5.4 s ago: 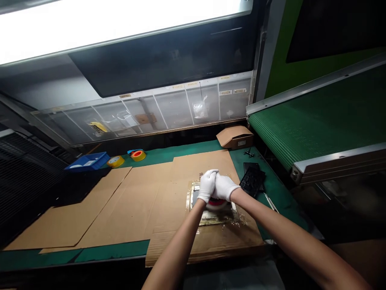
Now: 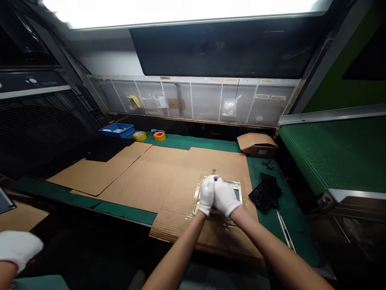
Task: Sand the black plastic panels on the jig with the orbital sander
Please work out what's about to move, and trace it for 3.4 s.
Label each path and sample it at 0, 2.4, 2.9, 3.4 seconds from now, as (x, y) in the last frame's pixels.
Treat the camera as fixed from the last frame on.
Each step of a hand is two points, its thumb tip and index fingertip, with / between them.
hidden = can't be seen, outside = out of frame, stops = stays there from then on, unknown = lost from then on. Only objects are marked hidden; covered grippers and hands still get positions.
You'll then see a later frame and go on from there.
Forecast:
orbital sander with red and white pad: (215, 196) (228, 194) (219, 195) (210, 196)
left hand: (212, 180)/(218, 181) (230, 175)/(231, 180) unknown
right hand: (214, 199)/(212, 187) (223, 189)/(223, 180) unknown

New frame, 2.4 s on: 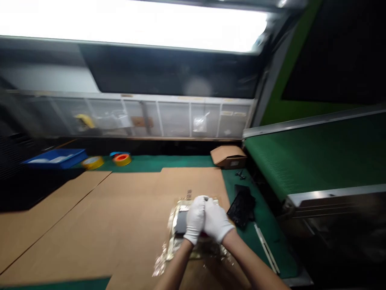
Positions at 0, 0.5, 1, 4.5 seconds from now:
orbital sander with red and white pad: (205, 222) (195, 226) (184, 230) (184, 228)

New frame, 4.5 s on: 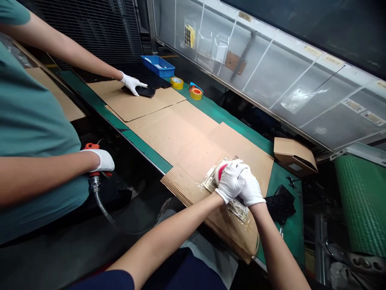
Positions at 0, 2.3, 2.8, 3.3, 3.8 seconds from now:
orbital sander with red and white pad: (227, 175) (240, 171) (271, 181) stops
black plastic panel: (238, 186) (238, 186) (238, 186) (224, 186) (229, 185)
left hand: (245, 171)/(250, 168) (246, 154)/(249, 152) (244, 229)/(258, 222) (229, 179)/(239, 181) (223, 163)/(247, 174)

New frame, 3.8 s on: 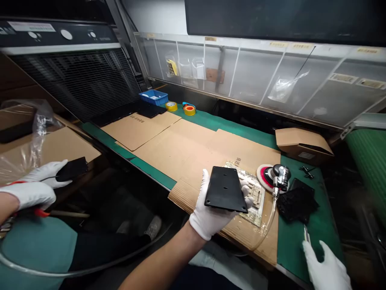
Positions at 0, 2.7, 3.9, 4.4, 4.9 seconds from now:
black plastic panel: (226, 189) (171, 151) stops
black plastic panel: hidden (251, 144) (222, 240) (211, 286) (212, 287)
white utility knife: (306, 237) (306, 237) hidden outside outside
left hand: (212, 169)/(237, 175) (230, 178)/(235, 154) (220, 230)/(233, 229) (208, 285)/(225, 276) (210, 285)/(225, 280)
right hand: (308, 237)/(323, 243) (256, 174)/(285, 138) unknown

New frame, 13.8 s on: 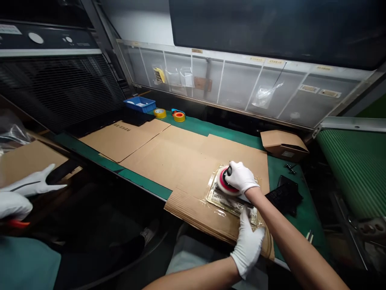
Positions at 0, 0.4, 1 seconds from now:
orbital sander with red and white pad: (230, 180) (221, 180) (235, 181)
left hand: (267, 227)/(255, 207) (269, 215)/(266, 208) (269, 213)/(266, 209)
right hand: (228, 173)/(230, 171) (221, 172)/(223, 169) (235, 176)/(239, 174)

